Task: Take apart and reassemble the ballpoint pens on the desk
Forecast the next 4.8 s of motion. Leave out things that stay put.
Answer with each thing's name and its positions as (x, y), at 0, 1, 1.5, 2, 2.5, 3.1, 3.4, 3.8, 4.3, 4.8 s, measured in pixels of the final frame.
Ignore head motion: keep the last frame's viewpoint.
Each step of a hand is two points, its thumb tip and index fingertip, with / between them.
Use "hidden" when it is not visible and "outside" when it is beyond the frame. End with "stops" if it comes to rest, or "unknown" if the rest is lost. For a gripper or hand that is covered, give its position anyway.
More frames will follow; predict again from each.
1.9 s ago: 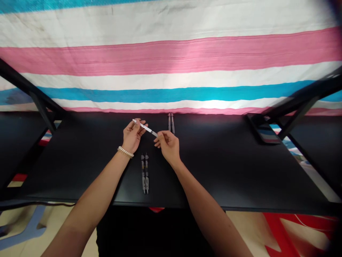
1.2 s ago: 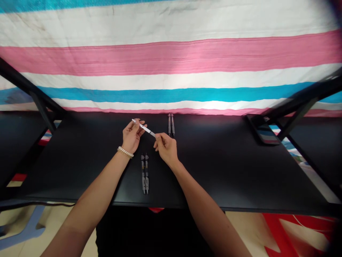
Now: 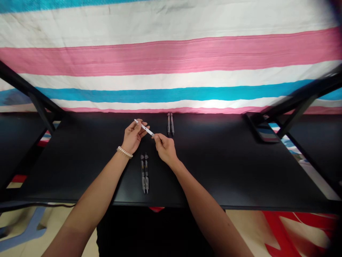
white ballpoint pen: (148, 130) (133, 133) (130, 134) (130, 134) (133, 135) (152, 130) (161, 129) (164, 126) stops
left hand: (141, 122)/(141, 121) (117, 119)/(125, 132) (112, 122)/(121, 134) (114, 123)/(121, 133) (118, 121)/(123, 133) (138, 120)/(150, 123) (145, 125)/(151, 125) (147, 127)/(148, 128) (148, 127)/(146, 129) (134, 121)/(129, 132)
right hand: (155, 135)/(152, 139) (151, 139)/(150, 138) (159, 133)/(158, 136) (160, 134)/(158, 137) (156, 135)/(156, 133) (155, 138)/(152, 137) (160, 135)/(158, 136) (161, 136)/(159, 133) (160, 135)/(159, 132) (146, 166)/(145, 169)

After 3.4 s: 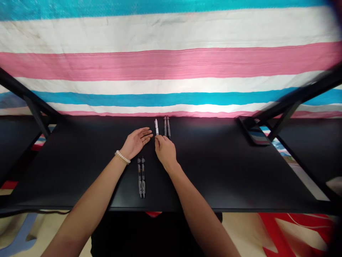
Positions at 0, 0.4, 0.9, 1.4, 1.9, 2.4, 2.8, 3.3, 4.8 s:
grey ballpoint pen: (143, 177) (143, 177) (143, 177) (143, 177) (147, 167) (152, 144) (148, 138) (148, 138) (146, 133)
left hand: (142, 129)/(148, 129) (144, 130)/(144, 132) (144, 130)/(143, 132) (131, 124)/(126, 135) (137, 127)/(134, 134) (147, 132)/(147, 130) (138, 125)/(139, 124) (134, 124)/(136, 124) (125, 122)/(126, 124)
right hand: (157, 139)/(154, 139) (158, 139)/(155, 137) (157, 138)/(155, 135) (142, 169)/(142, 172) (144, 158)/(143, 158) (148, 140)/(151, 138) (151, 139)/(147, 142) (149, 141)/(147, 140) (155, 137)/(153, 135)

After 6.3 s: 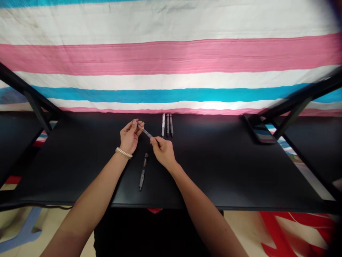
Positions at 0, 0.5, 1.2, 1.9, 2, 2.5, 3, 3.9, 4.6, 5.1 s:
grey ballpoint pen: (149, 135) (144, 135) (134, 137) (135, 137) (135, 137) (135, 136) (157, 133) (161, 127) (155, 126) (155, 126)
left hand: (137, 120)/(138, 120) (133, 119)/(139, 123) (120, 121)/(124, 133) (123, 122)/(125, 134) (122, 122)/(125, 134) (119, 120)/(127, 133) (143, 123)/(150, 126) (149, 129)/(148, 132) stops
right hand: (152, 137)/(151, 146) (147, 140)/(152, 152) (156, 137)/(153, 145) (154, 138)/(152, 147) (154, 138)/(153, 147) (146, 144)/(146, 142) (155, 139)/(152, 138) (159, 137)/(157, 134) (159, 138)/(157, 133) (159, 138)/(155, 131)

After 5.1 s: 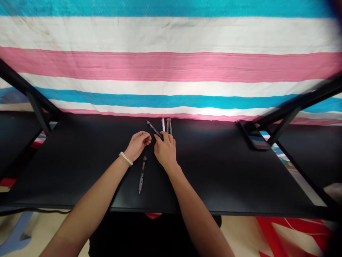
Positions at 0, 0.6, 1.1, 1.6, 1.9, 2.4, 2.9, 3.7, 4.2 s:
grey ballpoint pen: (155, 130) (159, 129) (161, 129) stops
grey ballpoint pen: (142, 176) (142, 176) (142, 176) (142, 176) (142, 176) (142, 176) (142, 175) (146, 153) (151, 146)
left hand: (150, 134)/(150, 137) (151, 135)/(151, 138) (152, 135)/(151, 138) (152, 135)/(152, 138) (152, 135)/(151, 138) (152, 136)/(152, 138) (149, 133)/(147, 136) (138, 128)/(138, 128) (154, 135)/(155, 129)
right hand: (158, 142)/(155, 134) (158, 142)/(158, 133) (158, 142)/(159, 133) (158, 142)/(160, 133) (158, 142)/(161, 132) (158, 142)/(161, 132) (146, 153)/(144, 150) (145, 153)/(144, 151) (150, 142)/(154, 143)

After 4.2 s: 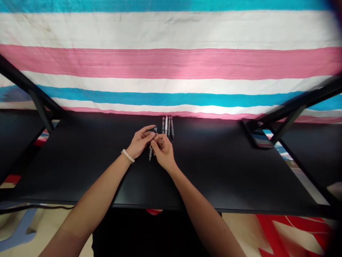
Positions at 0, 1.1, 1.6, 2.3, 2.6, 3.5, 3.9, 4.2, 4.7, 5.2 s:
grey ballpoint pen: (152, 144) (149, 134) (150, 134) (151, 135) (149, 132) (153, 136) (152, 136) stops
left hand: (155, 133)/(157, 127) (145, 125)/(144, 127) (146, 125)/(144, 127) (144, 124)/(143, 127) (135, 120)/(134, 124) (148, 127)/(147, 128) (147, 126)/(146, 127) stops
right hand: (151, 140)/(155, 141) (154, 138)/(152, 135) (154, 139)/(154, 136) (155, 138)/(154, 136) (157, 136)/(157, 136) (156, 139)/(153, 138) (152, 140)/(158, 131) (156, 137)/(156, 136) (152, 139)/(154, 136) (152, 140)/(154, 137)

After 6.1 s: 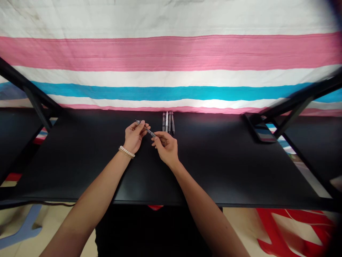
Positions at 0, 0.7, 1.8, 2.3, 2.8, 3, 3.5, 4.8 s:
grey ballpoint pen: (150, 132) (149, 131) (146, 131) (136, 137) stops
left hand: (145, 121)/(144, 123) (144, 121)/(143, 123) (141, 119)/(141, 119) (123, 118)/(125, 129) (121, 118)/(125, 129) (118, 118)/(127, 128) (121, 118)/(128, 128) (122, 120)/(124, 129)
right hand: (154, 136)/(153, 135) (156, 136)/(154, 139) (154, 133)/(151, 143) (152, 132)/(150, 136) (163, 128)/(158, 134) (167, 127)/(161, 133) (169, 126)/(163, 130) (148, 148)/(147, 151)

